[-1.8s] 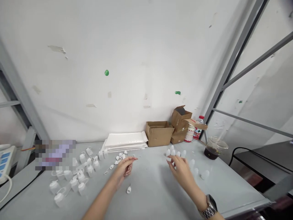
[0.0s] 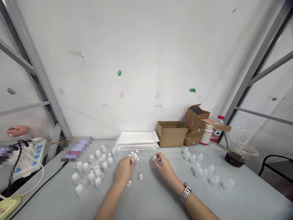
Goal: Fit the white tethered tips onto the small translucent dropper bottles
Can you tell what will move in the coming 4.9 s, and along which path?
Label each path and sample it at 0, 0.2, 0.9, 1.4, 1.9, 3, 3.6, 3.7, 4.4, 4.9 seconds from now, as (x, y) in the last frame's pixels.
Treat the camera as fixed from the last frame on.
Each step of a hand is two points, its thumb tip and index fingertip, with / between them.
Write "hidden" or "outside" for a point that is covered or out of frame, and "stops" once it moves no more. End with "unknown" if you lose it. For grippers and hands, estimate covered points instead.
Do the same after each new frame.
small translucent dropper bottle: (154, 159) (156, 157) (146, 165) (145, 164) (146, 164) (147, 162) stops
white tethered tip: (132, 159) (132, 160) (141, 159) (141, 159) (145, 159) (146, 157) stops
left hand: (134, 162)/(133, 165) (133, 162)/(133, 165) (142, 158)/(143, 158) (143, 159)/(143, 158) (146, 160)/(146, 158) (145, 157)/(149, 155) (146, 158)/(149, 155) (146, 158)/(150, 155) (145, 159)/(150, 157) (144, 159)/(148, 156)
right hand: (154, 160)/(154, 158) (155, 156)/(156, 156) (145, 168)/(145, 168) (145, 168)/(144, 168) (145, 168)/(145, 166) (145, 166)/(143, 164) (149, 165)/(149, 165) (149, 164)/(149, 166) (149, 166)/(149, 169) (146, 163)/(148, 167)

